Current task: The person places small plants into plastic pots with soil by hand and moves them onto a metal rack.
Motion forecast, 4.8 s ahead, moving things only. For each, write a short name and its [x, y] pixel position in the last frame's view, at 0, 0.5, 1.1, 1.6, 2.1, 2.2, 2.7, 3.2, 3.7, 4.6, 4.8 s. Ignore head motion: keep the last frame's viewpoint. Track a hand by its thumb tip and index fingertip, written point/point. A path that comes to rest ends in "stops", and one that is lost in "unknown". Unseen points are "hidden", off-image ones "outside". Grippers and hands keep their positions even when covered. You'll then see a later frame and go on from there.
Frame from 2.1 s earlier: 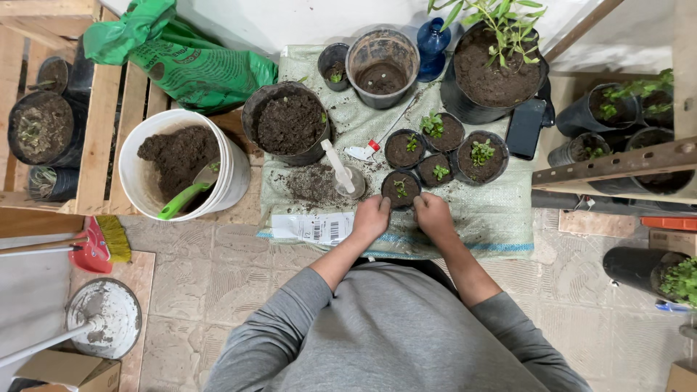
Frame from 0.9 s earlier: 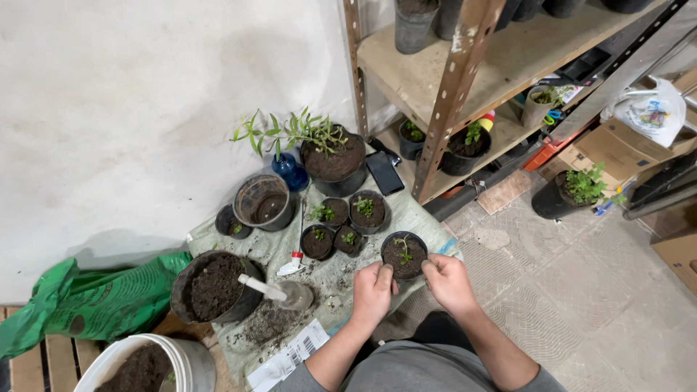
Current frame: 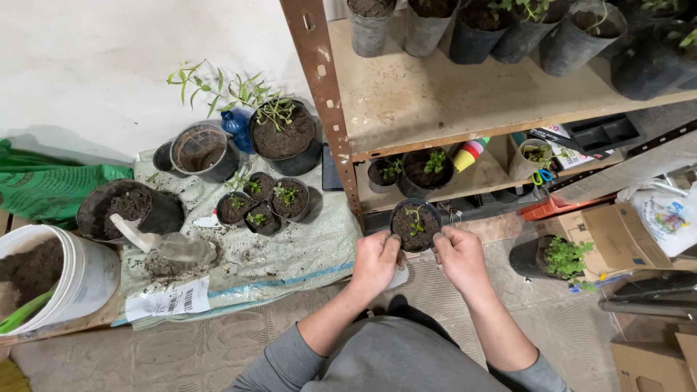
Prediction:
small round black pot with thin seedling: [415, 226] [438, 224] [479, 193] [461, 179] stops
left hand: [395, 237]/[402, 260] [414, 232]/[419, 253] [460, 200]/[465, 215] [450, 188]/[457, 196] [458, 192]/[459, 203] [461, 206]/[459, 218] [405, 280]/[404, 296] [284, 277]/[290, 286] [252, 244]/[259, 253] [252, 228]/[254, 235] [250, 231]/[252, 238]
right hand: [439, 239]/[435, 252] [459, 237]/[451, 249] [488, 194]/[501, 202] [471, 177]/[466, 183] [476, 179]/[476, 194] [483, 197]/[478, 206] [442, 257]/[461, 266] [317, 274]/[326, 282] [283, 237]/[292, 242] [261, 222]/[268, 233] [265, 233]/[266, 240]

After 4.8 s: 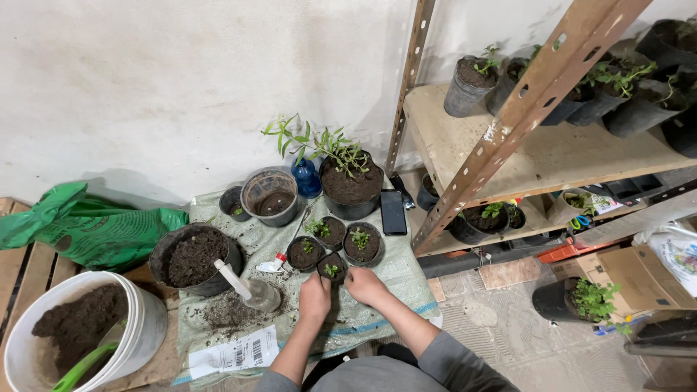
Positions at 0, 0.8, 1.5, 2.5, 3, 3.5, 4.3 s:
square black bag pot with seedling: [331, 270] [485, 258] [526, 146] [520, 152] stops
left hand: [324, 277]/[323, 284] [464, 268]/[455, 284] [518, 156]/[516, 173] [536, 205]/[517, 220] [405, 259]/[398, 266] [461, 210]/[447, 226] [587, 139]/[597, 158]
right hand: [348, 278]/[348, 285] [475, 285]/[486, 243] [508, 173]/[512, 171] [519, 217]/[510, 210] [407, 273]/[411, 271] [457, 237]/[455, 234] [524, 109]/[511, 127]

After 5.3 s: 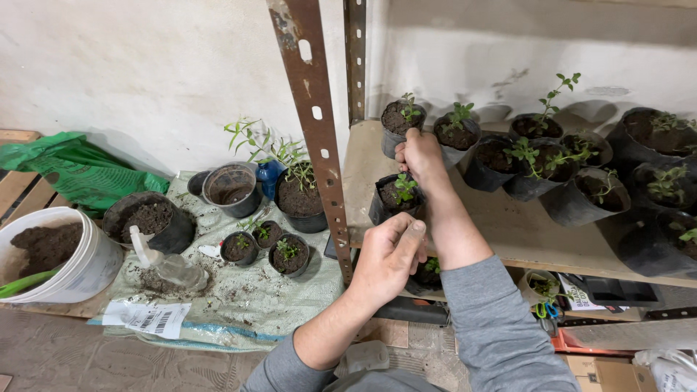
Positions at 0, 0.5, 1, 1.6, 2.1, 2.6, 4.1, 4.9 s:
gray bag pot with small sprig: [401, 127] [408, 125] [453, 142] [550, 232] [601, 233] [610, 234] stops
gray bag pot with leafy stem: [455, 138] [455, 138] [455, 138] [455, 138] [455, 138] [455, 138] [447, 137] [484, 189]
left hand: [415, 222]/[426, 249] [406, 222]/[417, 251] [465, 247]/[468, 270] [524, 219]/[517, 240] [584, 219]/[579, 235] [578, 226]/[568, 235] [476, 201]/[460, 214] [480, 218]/[473, 224]
right hand: [410, 134]/[395, 148] [427, 127]/[411, 139] [483, 147]/[465, 167] [583, 245]/[567, 267] [629, 250]/[603, 264] [640, 246]/[598, 264] [451, 139]/[425, 162] [502, 205]/[493, 222]

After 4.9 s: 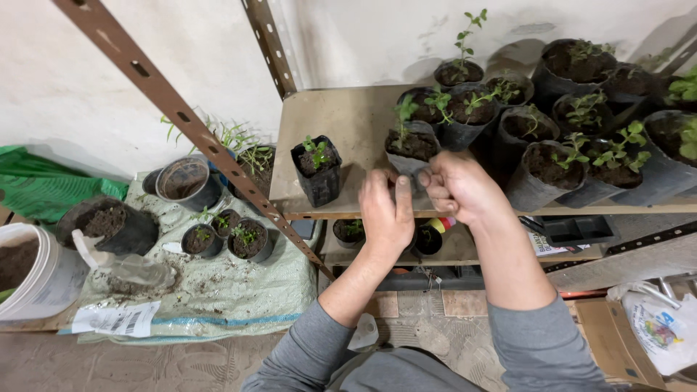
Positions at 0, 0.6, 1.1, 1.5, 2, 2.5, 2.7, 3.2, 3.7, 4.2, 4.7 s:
gray bag pot with leafy stem: [412, 149] [483, 159] [484, 167] stops
wide dark bag pot with bushy seedling: [249, 241] [249, 241] [249, 241] [249, 241] [249, 241] [251, 241] [254, 239] [223, 271] [345, 247] [388, 168] [381, 166]
left hand: [398, 178]/[398, 185] [464, 178]/[457, 166] [437, 182]/[438, 171] [314, 239]/[317, 226] [164, 247]/[172, 253] [235, 239]/[236, 253] [238, 238]/[245, 248] [219, 265]/[215, 287] [319, 235]/[317, 275] [368, 175]/[390, 206] [358, 172]/[371, 206]
right hand: [430, 164]/[424, 182] [488, 171]/[473, 188] [471, 179]/[452, 211] [356, 224]/[343, 257] [230, 226]/[222, 250] [260, 244]/[271, 262] [268, 243]/[276, 253] [258, 269]/[261, 289] [408, 244]/[418, 276] [419, 158]/[425, 178] [388, 207]/[411, 206]

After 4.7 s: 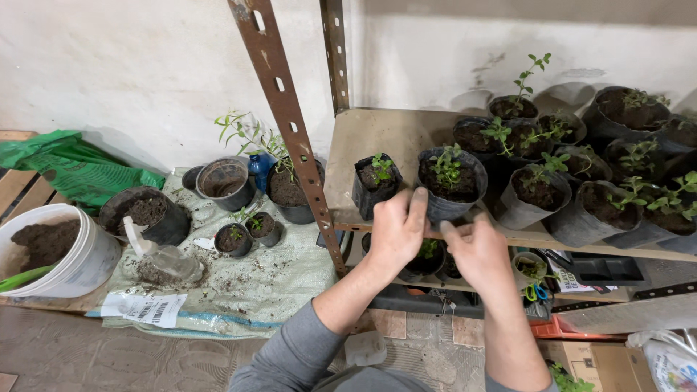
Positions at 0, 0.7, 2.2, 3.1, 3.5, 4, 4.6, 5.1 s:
square black bag pot with seedling: [377, 186] [377, 186] [383, 185] [359, 141] [371, 143] stops
wide dark bag pot with bushy seedling: [451, 184] [404, 128] [367, 107] stops
left hand: [421, 188]/[428, 222] [390, 217]/[382, 227] [369, 225]/[359, 200] [371, 191]/[346, 165] [373, 248]/[374, 244] [249, 281]/[256, 291] [233, 250]/[240, 267] [233, 254]/[243, 267]
right hand: [440, 224]/[459, 226] [396, 148]/[418, 151] [385, 214]/[394, 209] [362, 171]/[374, 169] [393, 170]/[398, 160] [262, 285]/[268, 299] [253, 249]/[254, 265] [254, 254]/[252, 270]

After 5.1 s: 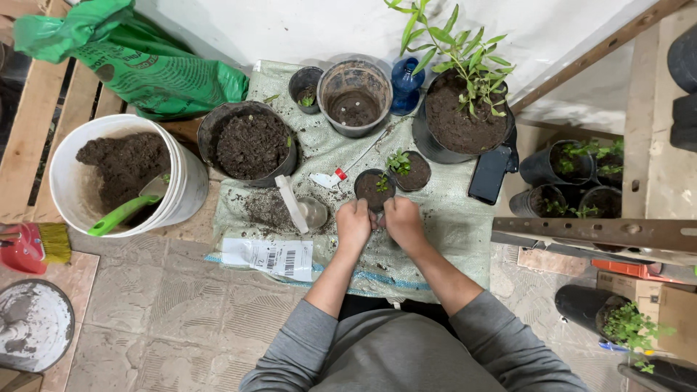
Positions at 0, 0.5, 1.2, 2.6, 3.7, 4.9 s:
small round black pot with tiny seedling: [374, 189] [472, 273] outside outside stops
small gray pot with leafy seedling: [411, 172] [411, 172] [411, 172] [411, 172] [418, 170] [568, 311]
left hand: [366, 201]/[379, 219] [456, 292]/[462, 319] outside outside [414, 177]/[409, 195] [530, 311]/[526, 340]
right hand: [388, 201]/[382, 218] [486, 273]/[484, 299] outside outside [436, 164]/[441, 170] [592, 315]/[628, 337]

